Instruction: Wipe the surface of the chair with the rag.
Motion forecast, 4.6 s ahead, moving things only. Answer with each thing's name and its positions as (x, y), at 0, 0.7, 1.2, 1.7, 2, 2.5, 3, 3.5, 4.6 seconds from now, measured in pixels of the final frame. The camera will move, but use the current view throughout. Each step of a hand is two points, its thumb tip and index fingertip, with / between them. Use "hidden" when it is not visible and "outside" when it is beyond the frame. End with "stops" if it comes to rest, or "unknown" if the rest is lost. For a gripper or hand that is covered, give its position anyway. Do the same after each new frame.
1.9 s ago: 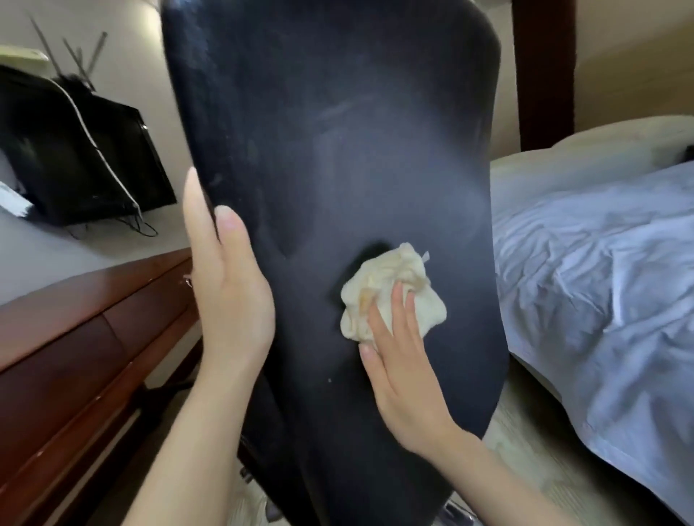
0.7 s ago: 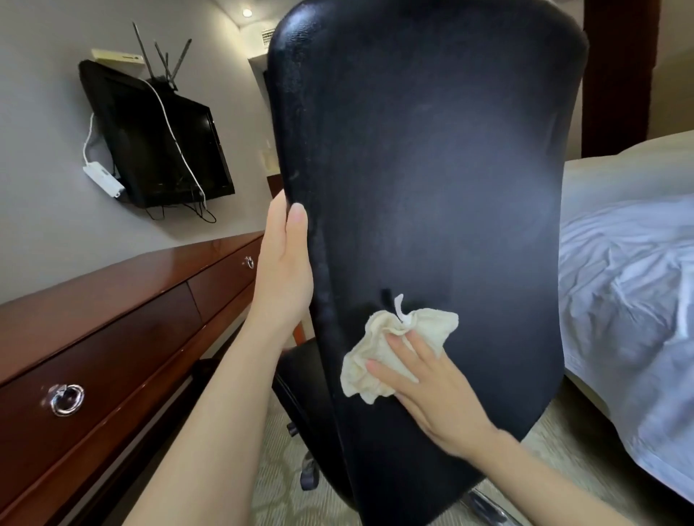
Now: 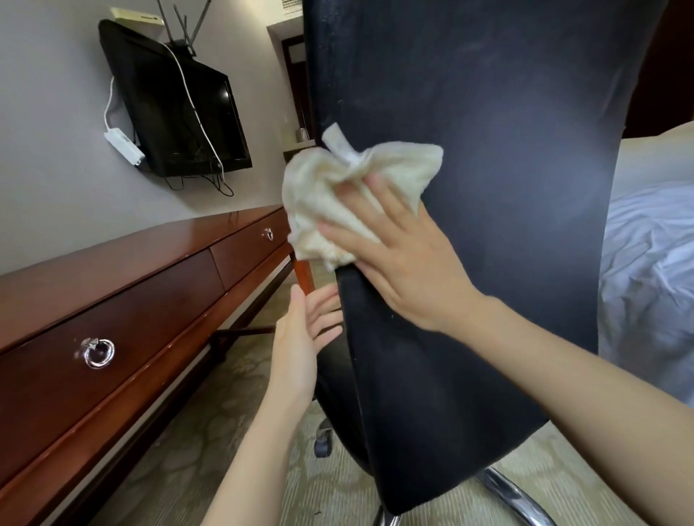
cream cleaning rag: (352, 195) (343, 194) (331, 185) (429, 363) (409, 230) (392, 352) (391, 311) (362, 348) (438, 223)
black swivel office chair: (461, 228) (463, 236) (461, 236) (462, 248) (457, 246) (459, 258) (461, 264) (457, 270) (453, 265)
left hand: (299, 283)/(344, 282) (367, 376)/(357, 341) (365, 373)/(360, 346) (364, 382)/(360, 348) (358, 380)/(357, 347) (328, 381)/(351, 349) (317, 357)/(352, 349) (299, 363)/(353, 355) (356, 347)/(357, 346)
right hand: (360, 241)/(329, 210) (364, 227)/(325, 195) (346, 226)/(315, 196) (441, 376)/(408, 358) (410, 266)/(387, 232) (406, 386)/(374, 363) (397, 342)/(371, 313) (374, 386)/(339, 365) (423, 267)/(414, 223)

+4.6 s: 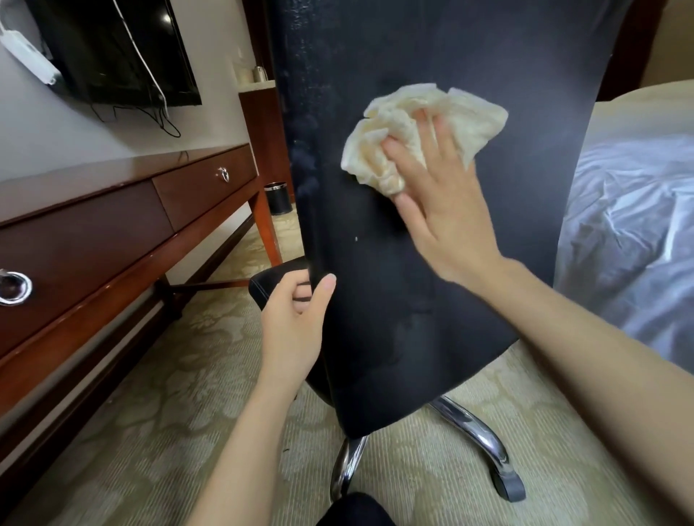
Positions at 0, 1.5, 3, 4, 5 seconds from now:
cream cleaning rag: (421, 132) (331, 241) (378, 346) (347, 193) (440, 167)
black swivel office chair: (434, 184) (403, 161) (393, 149) (390, 148) (378, 130)
left hand: (327, 275)/(327, 275) (299, 290)/(238, 217) (352, 291)/(309, 210) (323, 282)/(290, 216) (378, 239)/(346, 150)
right hand: (402, 185)/(394, 134) (353, 270)/(316, 248) (407, 360)/(368, 350) (361, 224)/(334, 196) (455, 199)/(425, 173)

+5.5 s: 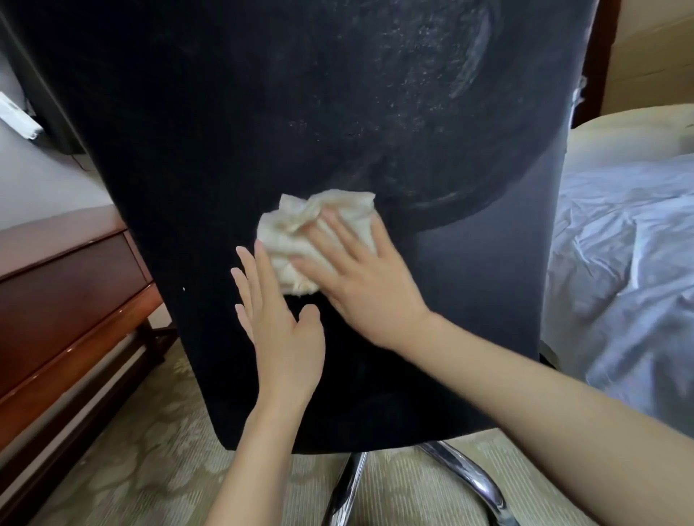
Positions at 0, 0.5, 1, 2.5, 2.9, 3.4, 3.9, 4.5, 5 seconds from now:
cream cleaning rag: (312, 236) (360, 400) (399, 391) (329, 410) (316, 420) (383, 400) (390, 404) (337, 473) (355, 447)
black swivel office chair: (336, 201) (345, 211) (350, 251) stops
left hand: (296, 314)/(252, 241) (296, 383)/(262, 314) (367, 395)/(390, 400) (268, 315)/(295, 313) (198, 352)/(228, 344) (320, 431)/(305, 400) (353, 411)/(373, 395) (326, 351)/(350, 350) (258, 370)/(271, 372)
right hand: (327, 284)/(302, 259) (395, 435)/(378, 423) (417, 417)/(387, 405) (356, 477)/(335, 478) (403, 432)/(390, 426) (389, 386)/(383, 402) (408, 356)/(385, 387) (374, 418)/(397, 354) (372, 437)/(378, 443)

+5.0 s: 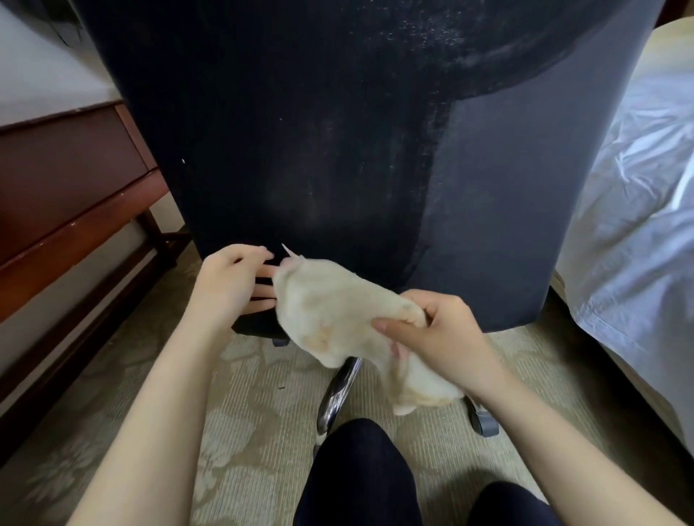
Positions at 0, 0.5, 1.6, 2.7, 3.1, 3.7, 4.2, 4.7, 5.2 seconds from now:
cream cleaning rag: (360, 325) (400, 279) (375, 139) (269, 121) (343, 274) outside (436, 233) (474, 194) (513, 79)
black swivel office chair: (371, 114) (371, 114) (370, 49) (358, 55) (375, 55) (374, 34) (378, 60) (369, 62) (368, 70)
left hand: (265, 251)/(278, 255) (387, 264)/(390, 246) (310, 210)/(274, 132) (249, 245)/(208, 185) (257, 270)/(220, 215) (365, 183)/(344, 94) (374, 198)/(387, 95) (371, 197)/(384, 104) (382, 194)/(388, 102)
right hand: (378, 318)/(383, 324) (398, 274)/(398, 236) (353, 164)/(335, 163) (258, 152)/(239, 147) (360, 307)/(341, 306) (508, 17)/(473, 9) (421, 256)/(409, 258) (467, 210)/(461, 212) (490, 120)/(487, 102)

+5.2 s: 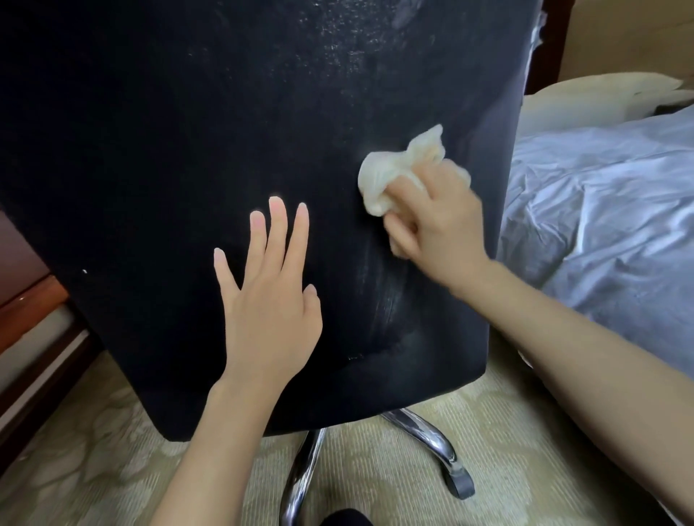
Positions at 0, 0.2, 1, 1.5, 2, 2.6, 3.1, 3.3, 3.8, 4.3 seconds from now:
cream cleaning rag: (410, 177) (385, 298) (489, 132) (433, 344) (476, 264) (436, 257) (418, 287) (457, 168) (454, 289) (445, 209)
black swivel office chair: (271, 179) (270, 182) (280, 175) (298, 188) (296, 186) (306, 198) (310, 196) (308, 195) (308, 195) (303, 168)
left hand: (306, 286)/(297, 203) (304, 286)/(297, 205) (312, 286)/(301, 212) (352, 271)/(375, 198) (349, 266)/(377, 193) (341, 266)/(373, 194) (355, 254)/(369, 193) (358, 252)/(367, 194) (359, 257)/(365, 196) (379, 236)/(380, 184)
right hand: (398, 209)/(390, 199) (386, 310)/(379, 320) (477, 152)/(482, 135) (423, 361)/(427, 349) (479, 245)/(492, 244) (434, 289)/(411, 282) (434, 296)/(411, 303) (449, 203)/(447, 195) (459, 311)/(448, 316) (451, 235)/(445, 235)

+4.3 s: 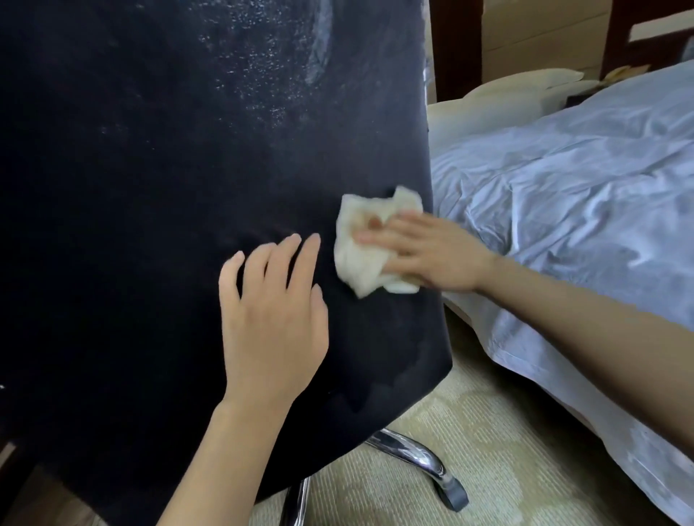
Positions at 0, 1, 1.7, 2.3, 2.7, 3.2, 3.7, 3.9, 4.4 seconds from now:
cream cleaning rag: (375, 241) (448, 323) (424, 184) (449, 324) (451, 321) (435, 267) (448, 343) (436, 321) (384, 224)
black swivel office chair: (215, 233) (287, 237) (290, 241) (286, 254) (292, 249) (293, 250) (284, 249) (266, 249) (239, 281)
left hand: (307, 285)/(300, 233) (368, 238)/(387, 176) (369, 240)/(386, 177) (383, 240)/(390, 178) (386, 238)/(392, 175) (378, 234)/(393, 173) (391, 243)/(400, 176) (362, 281)/(373, 220) (258, 361)/(262, 301)
right hand: (385, 265)/(380, 265) (441, 310)/(441, 283) (417, 191)/(434, 166) (437, 319)/(441, 307) (443, 313)/(449, 297) (414, 283)/(415, 263) (430, 346)/(442, 321) (416, 322)/(429, 295) (367, 264)/(359, 230)

